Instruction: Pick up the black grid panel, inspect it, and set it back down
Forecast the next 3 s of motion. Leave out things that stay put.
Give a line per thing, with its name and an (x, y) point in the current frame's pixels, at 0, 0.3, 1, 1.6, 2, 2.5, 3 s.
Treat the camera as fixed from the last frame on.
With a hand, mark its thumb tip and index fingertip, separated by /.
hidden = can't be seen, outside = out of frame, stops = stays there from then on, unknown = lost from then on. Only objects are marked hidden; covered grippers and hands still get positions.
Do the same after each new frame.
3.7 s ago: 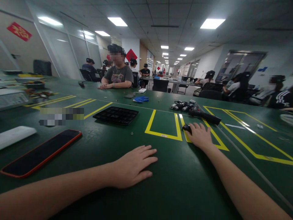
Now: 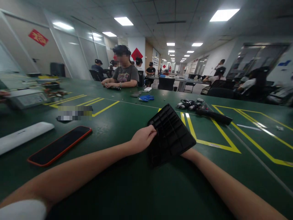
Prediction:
black grid panel: (169, 134) (167, 135) (162, 124) (128, 115) stops
left hand: (156, 134)/(154, 136) (153, 131)/(153, 133) (152, 127)/(149, 121) (130, 113)/(132, 112) (146, 133)/(151, 129) (152, 145)/(155, 142) (134, 113)/(134, 116)

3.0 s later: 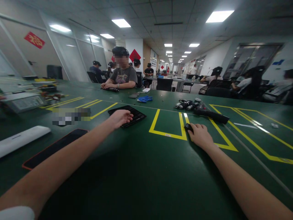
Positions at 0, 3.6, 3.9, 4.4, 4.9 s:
black grid panel: (128, 114) (162, 131) (127, 117) (125, 118) (125, 118)
left hand: (132, 114)/(132, 117) (151, 132)/(148, 126) (130, 118)/(123, 119) (145, 129)/(152, 123) (164, 177)/(172, 163)

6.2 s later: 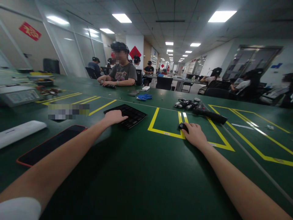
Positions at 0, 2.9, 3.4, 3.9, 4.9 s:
black grid panel: (127, 115) (168, 137) (168, 137) (167, 137) (123, 114)
small black flashlight: (185, 128) hidden hidden hidden (194, 128)
left hand: (128, 117)/(120, 118) (152, 137)/(152, 138) (153, 136)/(152, 136) (154, 134)/(152, 131) (133, 112)/(136, 113)

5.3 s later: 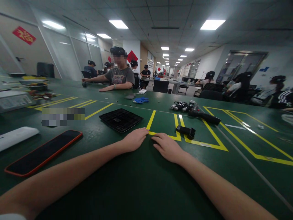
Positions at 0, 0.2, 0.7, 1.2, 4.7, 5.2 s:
black grid panel: (121, 120) (121, 120) (121, 120) (121, 120) (159, 141) (159, 141)
left hand: (146, 138)/(151, 134) (157, 169)/(165, 157) (146, 141)/(146, 138) (125, 114)/(126, 115) (149, 137)/(142, 143) (147, 135)/(145, 134)
right hand: (156, 143)/(152, 138) (173, 131)/(173, 125) (181, 131)/(181, 126) (181, 131)/(182, 126) unknown

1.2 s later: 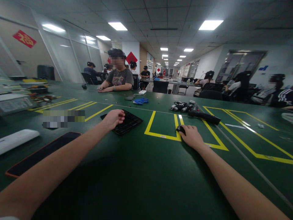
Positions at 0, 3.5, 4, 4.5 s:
black grid panel: (125, 122) (157, 142) (158, 142) (147, 127)
left hand: (124, 115)/(125, 116) (148, 137)/(142, 144) (146, 136)/(144, 135) (139, 130)/(134, 127)

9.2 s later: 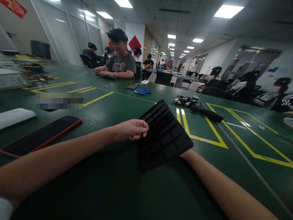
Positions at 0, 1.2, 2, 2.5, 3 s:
black grid panel: (164, 134) (163, 135) (116, 105) (114, 107) (114, 107)
left hand: (149, 131)/(147, 130) (151, 135)/(149, 127) (123, 108)/(112, 108) (135, 111)/(138, 113) (146, 131)/(147, 127)

